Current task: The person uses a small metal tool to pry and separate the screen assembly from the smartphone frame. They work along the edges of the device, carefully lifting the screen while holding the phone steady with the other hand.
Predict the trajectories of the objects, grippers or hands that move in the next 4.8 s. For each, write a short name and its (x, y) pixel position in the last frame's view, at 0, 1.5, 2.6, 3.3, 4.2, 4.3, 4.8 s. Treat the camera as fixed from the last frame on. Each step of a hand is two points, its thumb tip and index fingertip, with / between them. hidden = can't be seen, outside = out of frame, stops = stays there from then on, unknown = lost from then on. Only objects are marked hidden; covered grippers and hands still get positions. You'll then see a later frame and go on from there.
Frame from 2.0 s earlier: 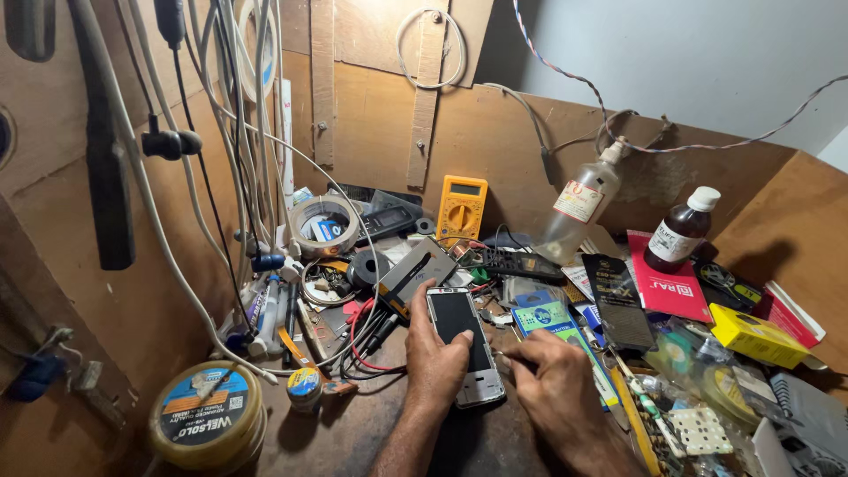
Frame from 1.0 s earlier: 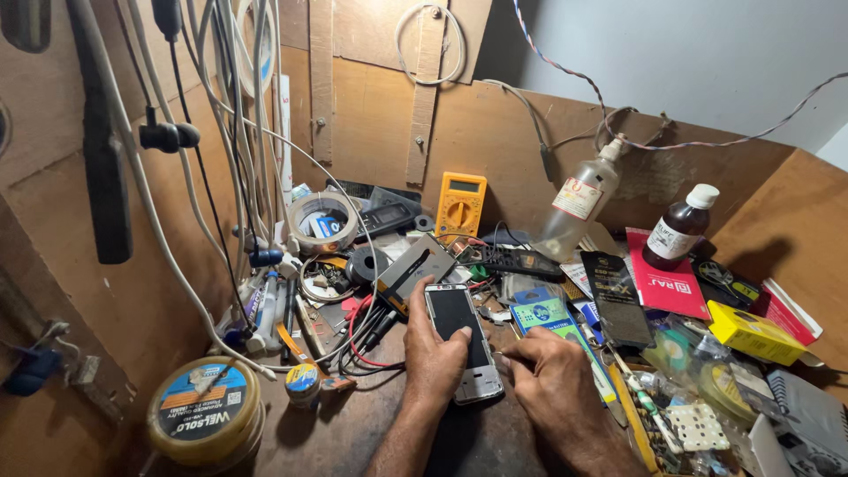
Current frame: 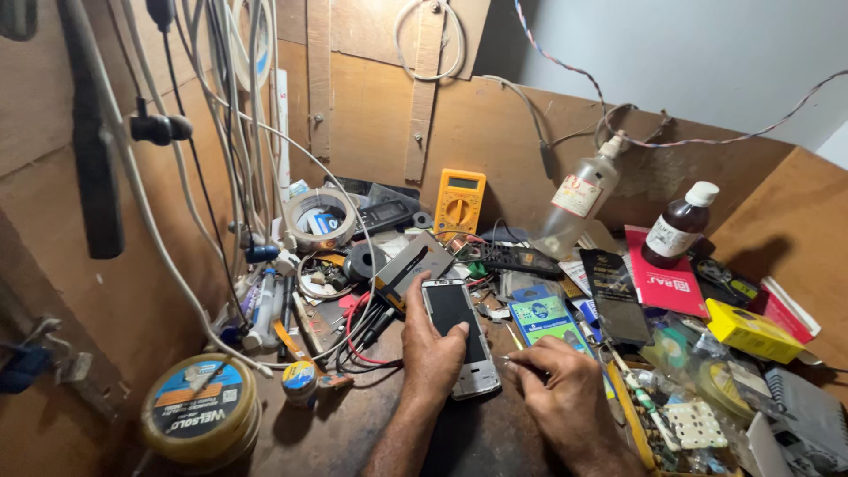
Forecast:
small thin metal pry tool: (505, 358) (501, 361) (505, 376) (505, 389) (517, 384) (518, 377) (503, 363)
right hand: (515, 367)/(515, 357) (505, 370)/(506, 362) (514, 386)/(514, 374) (508, 394)/(512, 385) (524, 390)/(524, 382) (527, 387)/(526, 372) (505, 371)/(506, 360)

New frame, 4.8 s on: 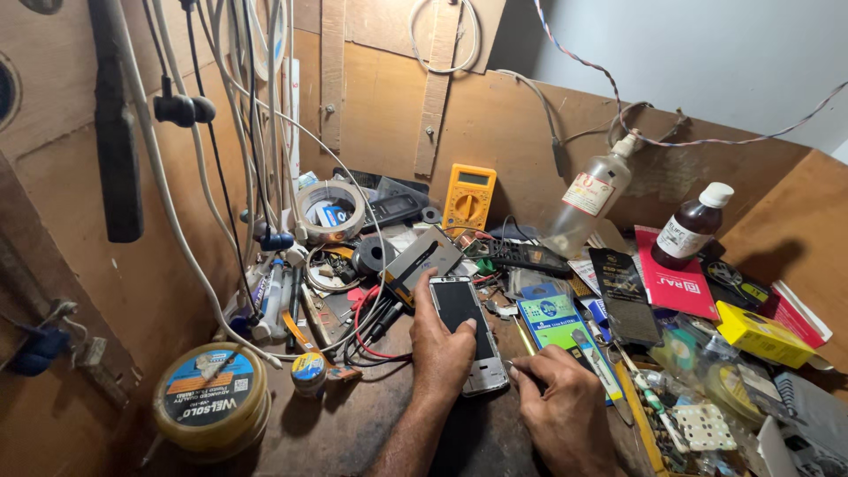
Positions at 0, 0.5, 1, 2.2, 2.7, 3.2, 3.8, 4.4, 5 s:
small thin metal pry tool: (510, 362) (510, 358) (509, 361) (502, 337) (499, 322) (493, 311) (489, 296) (488, 287) (490, 287)
left hand: (468, 323)/(433, 268) (467, 323)/(434, 270) (468, 321)/(432, 269) (470, 325)/(437, 271) (472, 324)/(439, 268) (472, 327)/(442, 273) (474, 328)/(442, 272) (477, 331)/(444, 273) (475, 337)/(459, 275)
right hand: (512, 370)/(513, 359) (516, 370)/(515, 362) (516, 373)/(516, 365) (511, 348)/(510, 337) (504, 329)/(501, 320) (497, 317)/(498, 312) (499, 302)/(493, 295) (494, 291)/(495, 286) (501, 294)/(498, 287)

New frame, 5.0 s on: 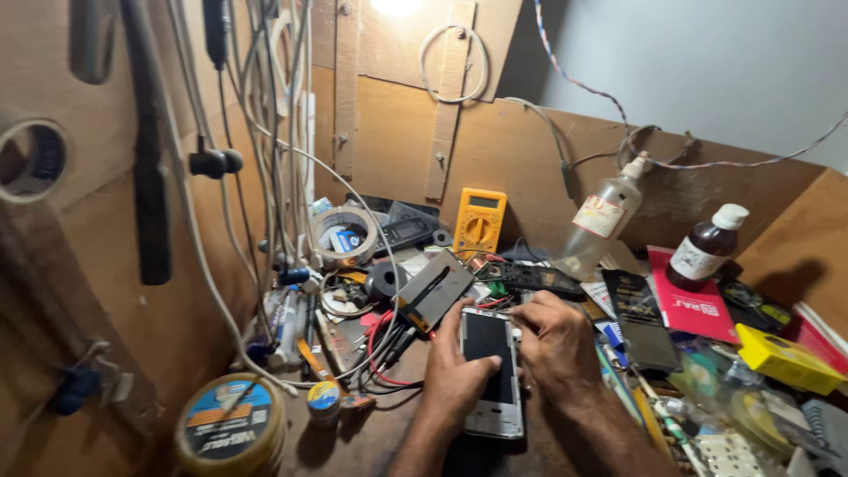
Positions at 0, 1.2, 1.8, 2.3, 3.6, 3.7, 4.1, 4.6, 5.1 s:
small thin metal pry tool: (507, 313) (523, 326) (519, 326) (518, 325) stops
left hand: (494, 364)/(477, 301) (501, 361)/(499, 308) (499, 365)/(496, 307) (498, 365)/(496, 307) (499, 365)/(495, 308) (500, 365)/(494, 307) (499, 363)/(493, 306) (497, 361)/(482, 308) (498, 366)/(484, 310)
right hand: (519, 320)/(515, 313) (535, 330)/(529, 324) (529, 332)/(527, 321) (528, 329)/(525, 318) (521, 331)/(521, 323) (524, 331)/(522, 324) (526, 330)/(524, 325) (527, 329)/(525, 326) (529, 321)/(535, 311)

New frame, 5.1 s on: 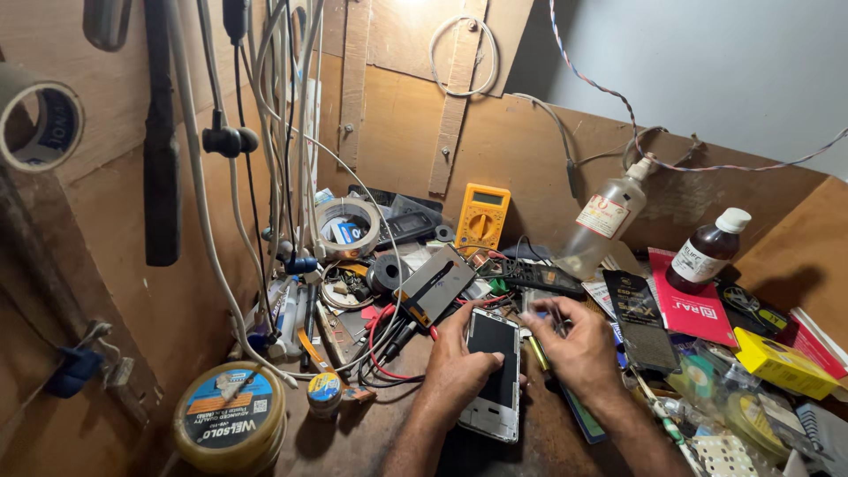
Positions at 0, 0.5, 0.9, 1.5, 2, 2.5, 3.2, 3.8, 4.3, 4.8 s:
small thin metal pry tool: (519, 317) (507, 322) (504, 328) (506, 331) (527, 290) (524, 307) (514, 332) (508, 319) (510, 331) (530, 328)
right hand: (529, 319)/(534, 309) (519, 333)/(514, 322) (519, 332)/(523, 327) (523, 338)/(527, 327) (536, 295)/(539, 292) (531, 316)/(531, 304) (524, 338)/(531, 332) (520, 321)/(521, 314) (522, 335)/(526, 328) (543, 316)/(545, 315)

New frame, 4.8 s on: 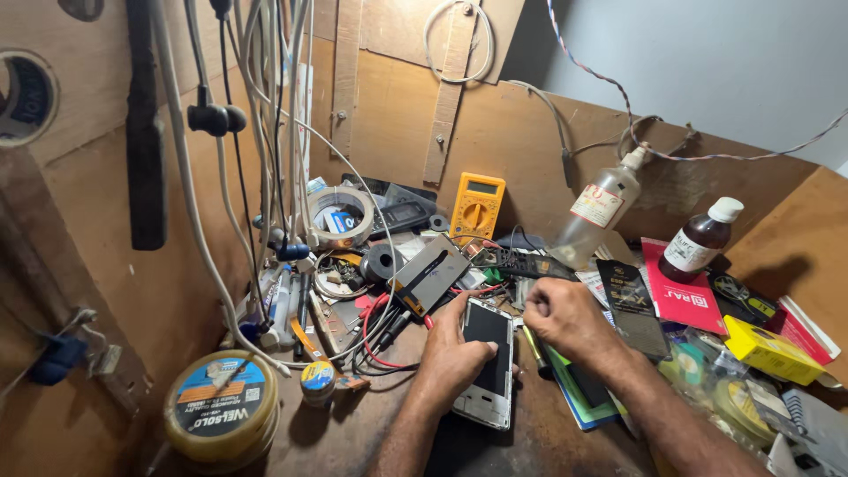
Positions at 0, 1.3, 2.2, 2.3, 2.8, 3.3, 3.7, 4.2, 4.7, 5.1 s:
white-framed smartphone: (485, 363) (484, 364) (485, 368) (485, 366) (482, 366) (494, 367) (508, 364) (584, 430) stops
small thin metal pry tool: (519, 318) (516, 322) (505, 321) (503, 317) (525, 305) (527, 317) (550, 342) (540, 347) (545, 354) hidden
slim yellow-and-black screwdriver: (534, 348) (534, 348) (534, 348) (534, 348) (534, 348) (534, 348) (537, 351) (552, 363) (558, 372) (552, 378)
left hand: (490, 348)/(484, 292) (487, 353)/(480, 298) (487, 352)/(478, 292) (485, 355)/(476, 298) (487, 352)/(478, 295) (487, 354)/(478, 301) (491, 341)/(462, 300) (495, 332)/(483, 290) (530, 344)/(538, 346) (509, 319)/(487, 306)
right hand: (532, 306)/(535, 305) (522, 306)/(529, 310) (511, 328)/(518, 324) (509, 325)/(518, 320) (527, 298)/(536, 308) (530, 313)/(535, 319) (552, 348)/(537, 350) (545, 365)/(544, 367) (555, 371)/(550, 380) (548, 386)/(540, 391)

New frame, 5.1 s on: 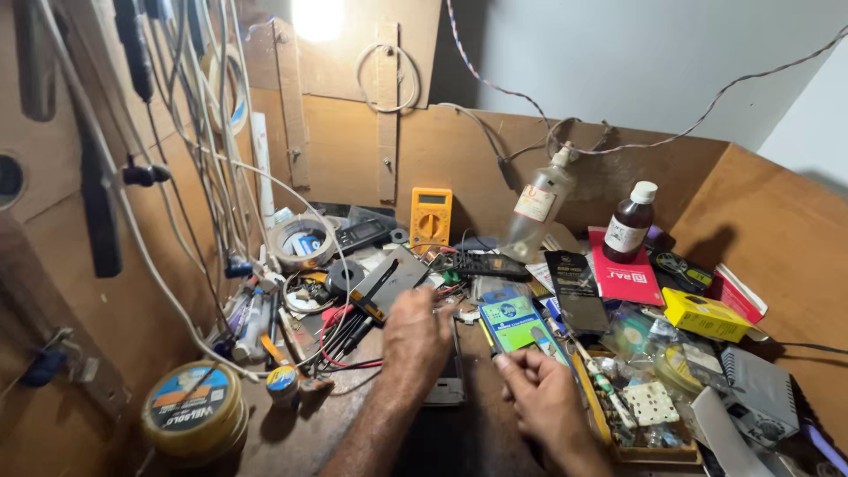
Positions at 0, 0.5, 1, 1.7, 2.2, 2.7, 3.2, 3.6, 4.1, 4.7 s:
white-framed smartphone: (447, 364) (442, 347) (429, 355) (417, 359) (413, 360) (415, 365) (410, 365) stops
slim yellow-and-black screwdriver: (500, 352) (496, 355) (486, 338) (461, 323) (458, 320) (461, 329) (462, 340) (460, 349) (459, 367) (466, 400)
left hand: (456, 305)/(437, 296) (445, 316)/(418, 305) (434, 325)/(436, 320) (433, 328)/(428, 319) stops
right hand: (502, 361)/(499, 368) (500, 365)/(501, 371) (480, 337)/(485, 327) (463, 330)/(459, 320) (469, 332)/(464, 330) (474, 340)/(467, 333) (476, 348)/(469, 346) (475, 356)/(470, 355) (473, 377)/(462, 365) (480, 413)/(472, 397)

